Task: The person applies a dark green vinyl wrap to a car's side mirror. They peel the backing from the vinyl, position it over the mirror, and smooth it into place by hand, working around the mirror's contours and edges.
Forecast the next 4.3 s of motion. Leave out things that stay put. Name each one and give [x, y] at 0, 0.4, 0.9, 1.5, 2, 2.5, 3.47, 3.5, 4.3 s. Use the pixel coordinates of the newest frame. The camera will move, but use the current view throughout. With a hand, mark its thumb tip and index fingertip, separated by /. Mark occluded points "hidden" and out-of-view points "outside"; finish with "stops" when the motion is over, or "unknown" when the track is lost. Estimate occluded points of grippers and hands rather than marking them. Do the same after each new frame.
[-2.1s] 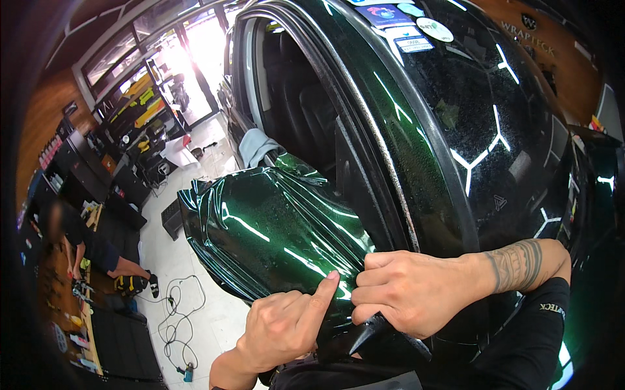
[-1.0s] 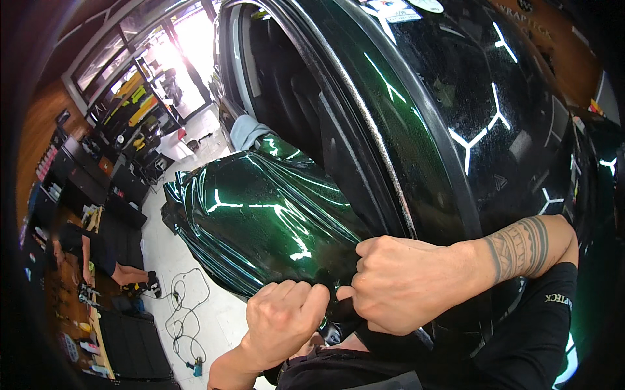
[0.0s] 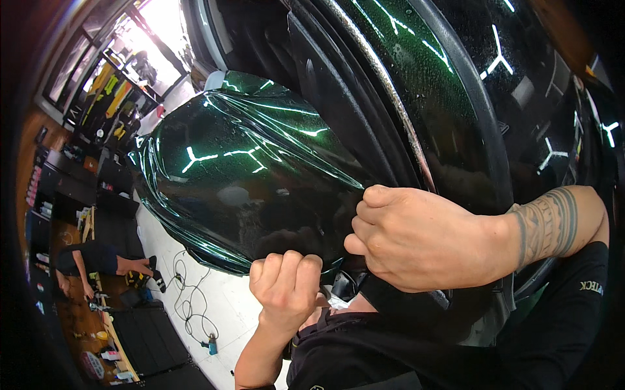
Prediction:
dark green vinyl wrap sheet: [244, 177] [254, 178] [248, 184] [240, 177] [245, 177] [241, 180] [248, 175] [249, 174] [265, 197]
small black squeegee: hidden hidden hidden hidden outside [394, 354] [325, 250] [341, 253] [385, 267]
left hand: [306, 269]/[310, 267] [305, 262]/[313, 259] [340, 237]/[315, 255] [346, 233]/[315, 244] [358, 237]/[339, 244] [364, 223]/[346, 237] [368, 231]/[340, 246] [364, 242]/[341, 250] [369, 191]/[375, 170]
right hand: [379, 258]/[396, 239] [399, 271]/[400, 242] [412, 262]/[417, 237] [408, 274]/[407, 242] outside [245, 157]/[236, 149] [338, 252]/[317, 240] [355, 262]/[337, 245] [382, 285]/[360, 252]

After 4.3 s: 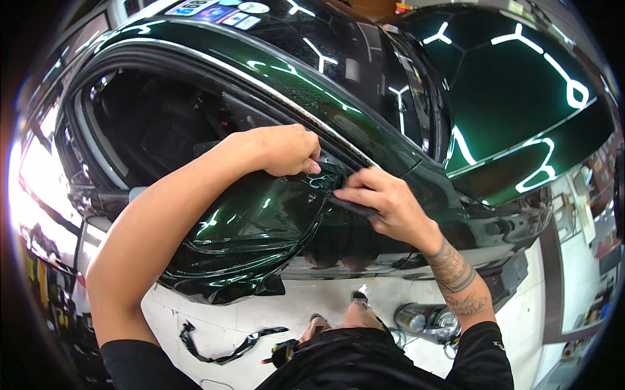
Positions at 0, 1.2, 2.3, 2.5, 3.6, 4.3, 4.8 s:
dark green vinyl wrap sheet: [254, 226] [249, 216] [256, 213] [263, 210] [260, 214] stops
small black squeegee: [355, 206] [344, 242] [340, 209] [316, 223] [334, 200] [334, 184] [338, 183]
left hand: [314, 168]/[307, 160] [316, 189]/[318, 185] [313, 177]/[300, 161] [314, 175]/[305, 160] stops
right hand: [364, 211]/[337, 196] [340, 236]/[344, 219] [348, 216]/[345, 202] [329, 231]/[326, 208] [341, 214]/[336, 195] [343, 198]/[340, 190] [342, 196]/[339, 188]

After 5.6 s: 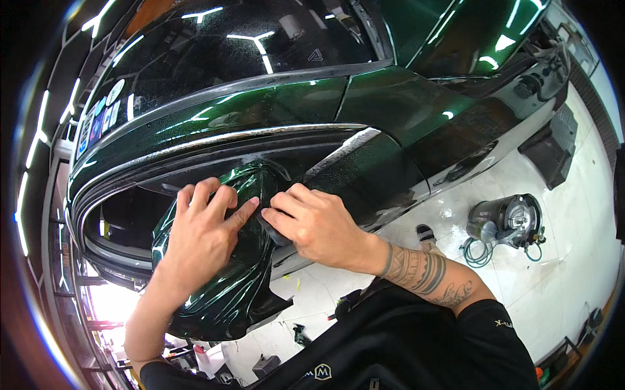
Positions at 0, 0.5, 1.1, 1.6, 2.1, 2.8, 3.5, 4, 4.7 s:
dark green vinyl wrap sheet: [232, 271] [222, 259] [215, 269] [219, 269] [216, 267] [217, 263] [216, 260] [219, 252] [224, 257]
small black squeegee: [275, 230] [284, 201] [251, 214] [267, 229] [248, 183] [272, 239] [452, 225] stops
left hand: [228, 229]/[253, 205] [230, 199]/[215, 193] [215, 192]/[200, 199] [185, 208]/[184, 232] [161, 189]/[172, 211] [164, 206]/[171, 216] [163, 201]/[166, 210] [154, 232]/[156, 236] [140, 238]/[146, 241]
right hand: [289, 227]/[272, 212] [288, 201]/[271, 189] [256, 214]/[226, 206] [237, 230]/[207, 227] [197, 213]/[171, 212] [231, 252]/[198, 257] [135, 238]/[117, 198] [145, 233]/[150, 228] [115, 235]/[146, 245]

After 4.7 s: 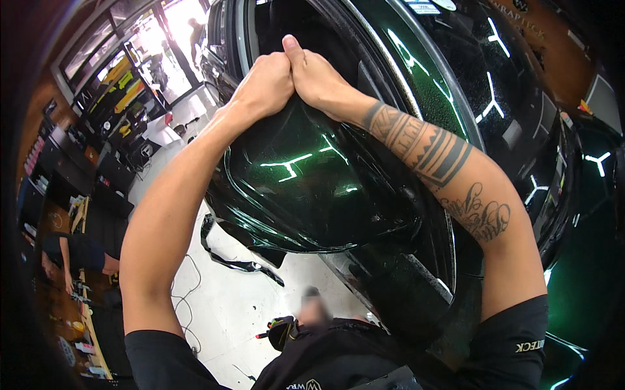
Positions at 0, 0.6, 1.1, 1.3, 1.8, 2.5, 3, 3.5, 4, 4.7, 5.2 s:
dark green vinyl wrap sheet: [303, 180] [311, 173] [305, 173] [301, 174] [298, 182] [301, 183] [294, 183] [302, 183] [304, 184] [301, 185] [275, 180]
small black squeegee: [393, 380] [393, 380] [393, 380] [393, 380] [393, 380] [396, 366] [370, 209] [310, 128] [319, 115] [364, 128] [295, 142]
left hand: [292, 71]/[290, 77] [286, 53]/[281, 56] [276, 42]/[270, 43] [274, 48]/[267, 49] [286, 82]/[282, 86] [308, 109]/[286, 110] [309, 113]/[292, 110] [316, 111]/[307, 106] [318, 112]/[310, 108] [298, 118]/[295, 117] [291, 111]/[280, 116]
right hand: [287, 39]/[283, 75] [279, 23]/[291, 42] [283, 11]/[290, 30] [281, 17]/[290, 36] [280, 66]/[282, 61] outside [365, 225]/[341, 202] [317, 122]/[293, 119] [327, 119]/[298, 114] [356, 129]/[317, 117] [346, 140]/[326, 129]

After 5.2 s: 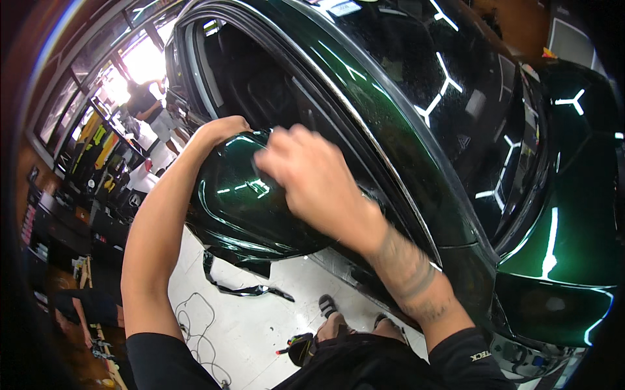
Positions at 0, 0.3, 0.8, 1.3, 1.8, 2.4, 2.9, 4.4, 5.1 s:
dark green vinyl wrap sheet: [252, 203] [257, 202] [248, 194] [247, 191] [234, 186] [230, 193] [251, 201] [255, 202] [255, 217]
small black squeegee: [262, 166] [315, 231] [302, 227] [304, 166] [331, 205] [293, 196] [278, 171] [326, 213] [317, 219]
left hand: [254, 138]/[246, 145] [259, 138]/[245, 152] [273, 143]/[264, 166] [272, 142]/[266, 162] [257, 133]/[269, 162] [236, 148]/[243, 169] [229, 170]/[231, 162] [296, 154]/[301, 150] [299, 151]/[314, 137]
right hand: [294, 155]/[276, 150] [326, 216]/[310, 197] [303, 205]/[283, 173] [290, 149]/[286, 139] [296, 168]/[279, 160] [270, 161]/[269, 166] [258, 150]/[257, 154] [327, 187]/[317, 159] [323, 222]/[315, 199]

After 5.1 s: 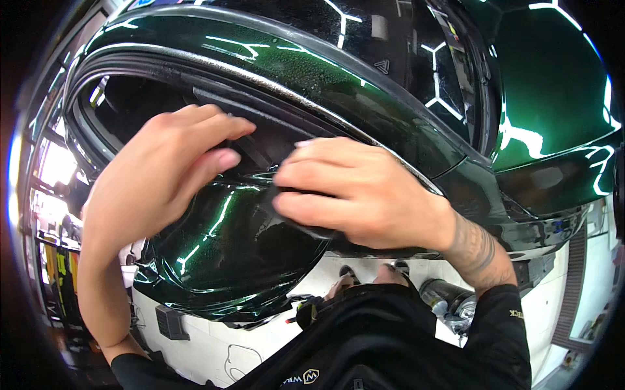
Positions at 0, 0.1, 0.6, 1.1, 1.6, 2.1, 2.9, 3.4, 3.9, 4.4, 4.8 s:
dark green vinyl wrap sheet: [229, 249] [229, 249] [229, 249] [226, 235] [234, 248] [229, 247] [224, 316] [243, 299] [234, 304] [222, 291] [229, 293]
small black squeegee: [293, 214] [303, 213] [333, 209] [349, 230] [361, 245] [289, 293] [297, 334] [323, 348] [315, 319] [296, 288] [293, 258]
left hand: [232, 155]/[239, 130] [197, 247]/[196, 192] [311, 306]/[311, 291] [225, 323]/[220, 289] [233, 354]/[223, 297] [161, 256]/[181, 233] [140, 296]/[167, 301] [132, 224]/[141, 227] [138, 281]/[166, 284] [151, 316]/[163, 310] [143, 324]/[154, 317]
right hand: [308, 218]/[284, 200] [278, 238]/[253, 223] [365, 204]/[352, 209] [357, 218]/[330, 225] [356, 249]/[339, 235] [290, 270]/[267, 265] [284, 312]/[262, 304] [322, 329]/[295, 319] [336, 294]/[290, 287] [296, 260]/[273, 262] [290, 264]/[284, 264]

